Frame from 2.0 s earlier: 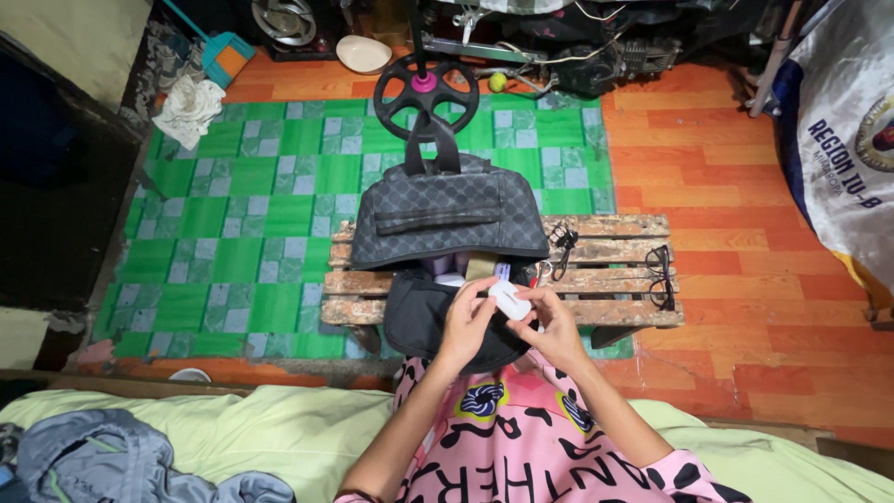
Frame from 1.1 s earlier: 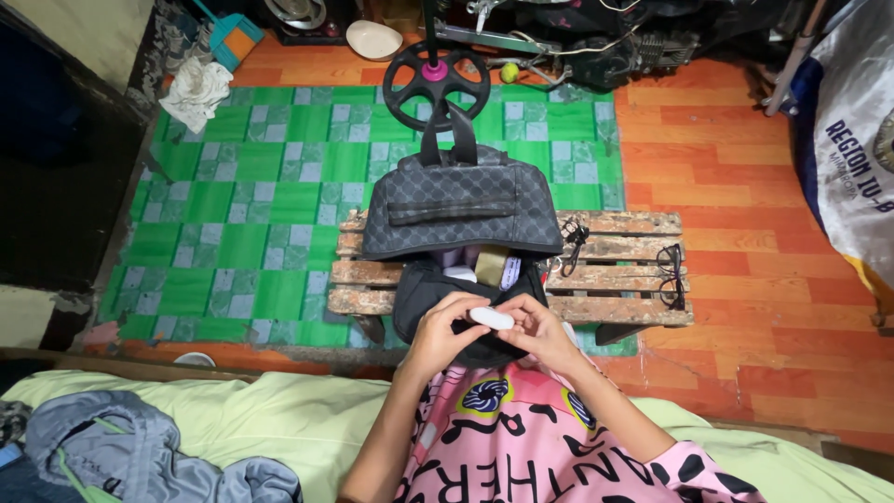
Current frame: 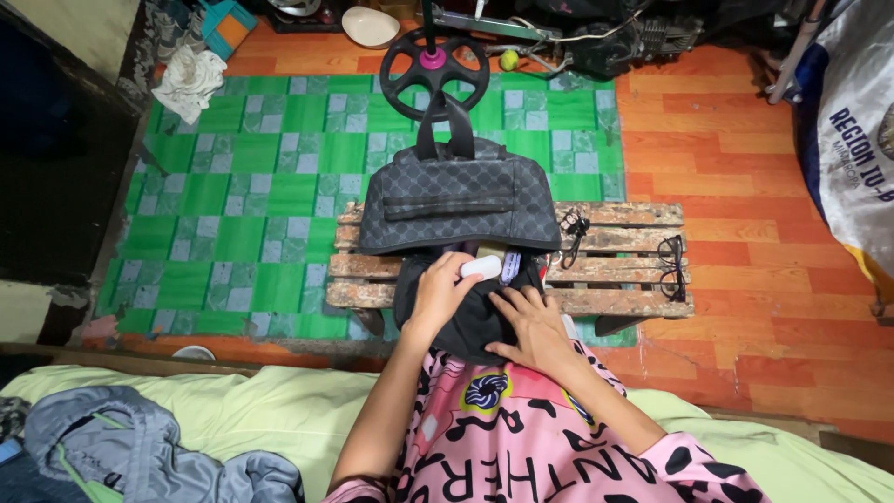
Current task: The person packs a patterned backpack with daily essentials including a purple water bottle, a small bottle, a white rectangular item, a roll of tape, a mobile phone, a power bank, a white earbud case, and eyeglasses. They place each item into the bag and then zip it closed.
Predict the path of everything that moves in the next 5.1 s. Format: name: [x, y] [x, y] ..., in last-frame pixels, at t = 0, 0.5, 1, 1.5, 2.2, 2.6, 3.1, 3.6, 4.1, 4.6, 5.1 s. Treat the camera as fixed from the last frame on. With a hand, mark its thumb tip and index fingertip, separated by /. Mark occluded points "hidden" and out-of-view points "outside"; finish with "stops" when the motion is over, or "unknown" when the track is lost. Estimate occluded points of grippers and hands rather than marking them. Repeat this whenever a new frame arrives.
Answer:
white earbud case: [481, 268] [491, 265] [497, 274] [498, 276] [495, 276] [495, 275] [493, 278] [493, 277] [494, 278] [485, 270] [485, 270]
left hand: [479, 275]/[473, 261] [489, 273]/[484, 259] [494, 281]/[498, 269] [492, 278]/[499, 272] [488, 276]/[491, 267] [487, 269]/[489, 263] [483, 271]/[482, 262] [485, 262]/[485, 258] [484, 259]/[484, 254] [497, 305]/[496, 294] [503, 310]/[504, 298]
right hand: [490, 351]/[494, 294] [502, 343]/[498, 296] [504, 343]/[498, 298] [514, 335]/[500, 300] [516, 336]/[500, 302] [515, 334]/[500, 300] [515, 335]/[499, 299] [515, 333]/[499, 296] [515, 333]/[500, 295] [516, 330]/[503, 293] [556, 306]/[554, 282]

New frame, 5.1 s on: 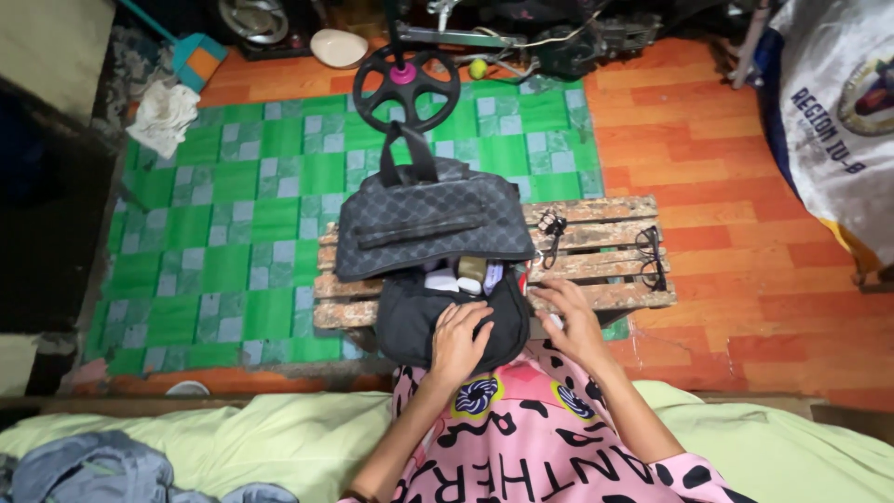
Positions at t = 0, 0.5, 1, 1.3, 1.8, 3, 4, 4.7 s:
black-framed eyeglasses: [652, 257] [652, 257] [652, 257] [652, 257] [657, 253] [653, 253] [639, 251] [625, 259]
left hand: [489, 323]/[488, 311] [512, 324]/[514, 310] [542, 321]/[546, 307] [544, 320]/[547, 306] [544, 318]/[547, 304] [543, 317]/[547, 305] [547, 314]/[551, 302] [551, 297]/[553, 275]
right hand: [540, 315]/[535, 291] [605, 305]/[608, 277] [641, 291]/[648, 273] [647, 287]/[658, 268] [651, 276]/[673, 255] [663, 268]/[665, 266] stops

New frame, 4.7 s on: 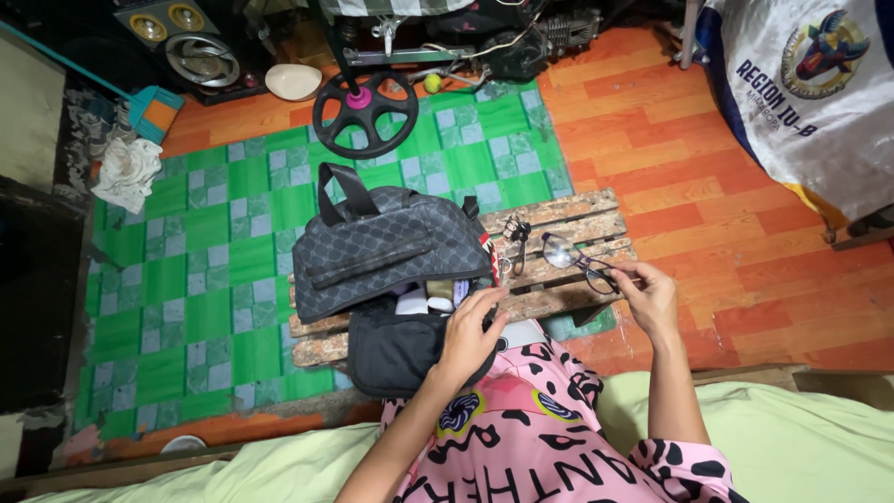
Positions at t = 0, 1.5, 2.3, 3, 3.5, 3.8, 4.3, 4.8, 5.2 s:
black-framed eyeglasses: [581, 263] [521, 302] [483, 336] [437, 335] [419, 332] [409, 326] [413, 315] stops
left hand: [505, 314]/[504, 292] [493, 324]/[481, 284] [467, 362]/[449, 322] [429, 357]/[410, 319] [411, 355]/[389, 317] [403, 349]/[367, 318] [453, 391]/[436, 351] [450, 403]/[443, 353] [445, 401]/[442, 351]
right hand: [615, 273]/[617, 268] [561, 295]/[557, 288] [523, 319]/[517, 312] [475, 352]/[466, 308] [460, 347]/[451, 309] [451, 340]/[444, 305] [445, 325]/[441, 291] [444, 319]/[441, 289] [443, 317]/[437, 286]

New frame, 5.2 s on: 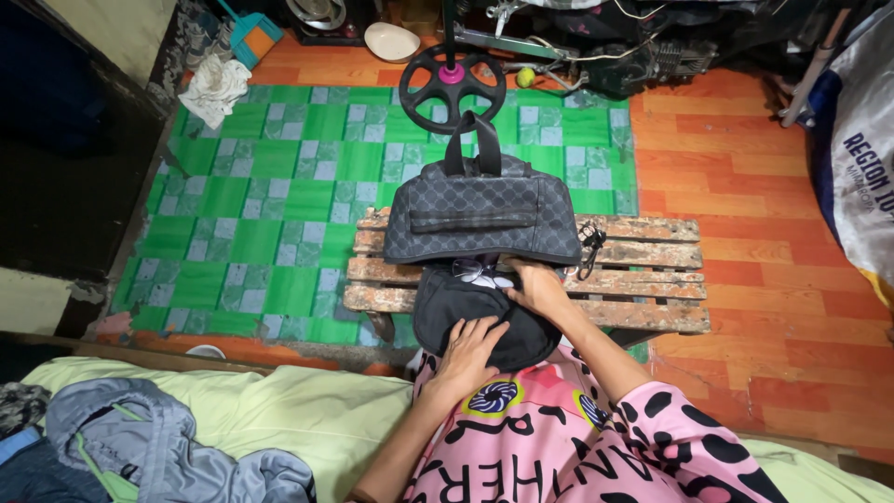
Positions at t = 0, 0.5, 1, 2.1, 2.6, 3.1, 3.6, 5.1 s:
left hand: [494, 371]/[504, 323] [497, 371]/[504, 326] [498, 371]/[506, 326] [528, 353]/[531, 317] [460, 300]/[459, 291] [480, 300]/[480, 295] [558, 312]/[554, 285] [564, 284]/[569, 277]
right hand: [507, 292]/[509, 261] [505, 286]/[499, 261] [502, 282]/[489, 250] [561, 308]/[560, 296] [575, 303]/[572, 290] [556, 283]/[563, 278] [557, 275]/[553, 288] [585, 278]/[576, 292]

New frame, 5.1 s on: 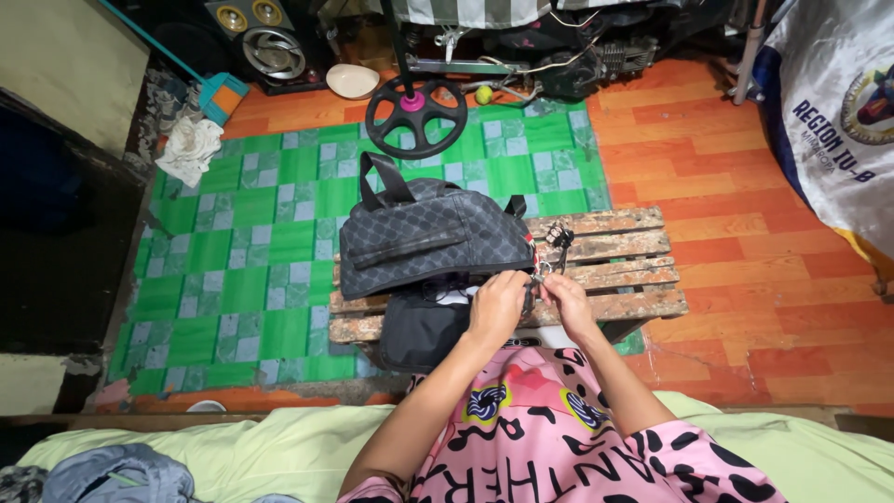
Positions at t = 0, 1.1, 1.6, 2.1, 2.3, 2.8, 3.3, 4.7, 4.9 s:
left hand: [523, 290]/[526, 282] [470, 318]/[463, 306] [468, 316]/[462, 307] [469, 316]/[463, 307] [469, 316]/[463, 305] [471, 318]/[465, 307] [469, 316]/[465, 305] [530, 292]/[531, 273] [528, 287]/[528, 274]

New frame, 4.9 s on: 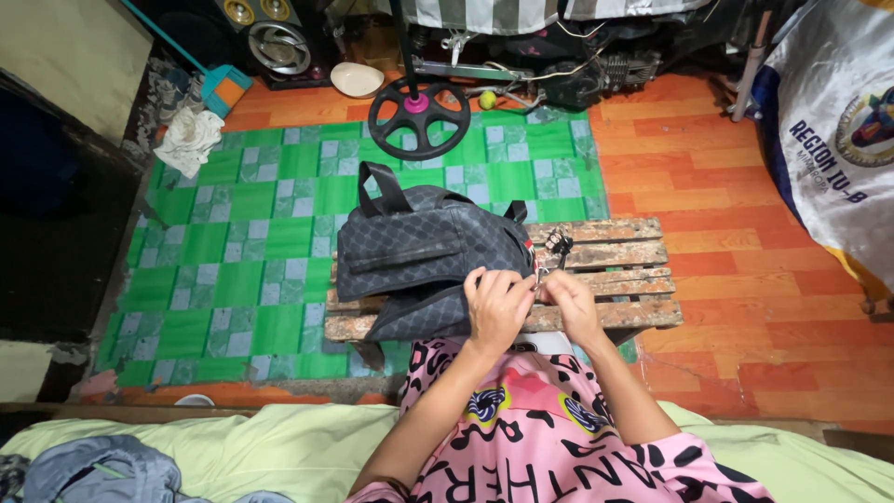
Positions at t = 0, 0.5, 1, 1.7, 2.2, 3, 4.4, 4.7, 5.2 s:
left hand: [532, 291]/[533, 279] [527, 288]/[521, 284] [530, 278]/[522, 278] [523, 268]/[512, 273] [513, 266]/[501, 271] [502, 266]/[492, 269] [477, 264]/[467, 268] [473, 265]/[463, 269] [462, 268]/[452, 273]
right hand: [550, 281]/[542, 293] [526, 287]/[525, 276] [536, 279]/[534, 268] [538, 274]/[537, 264] stops

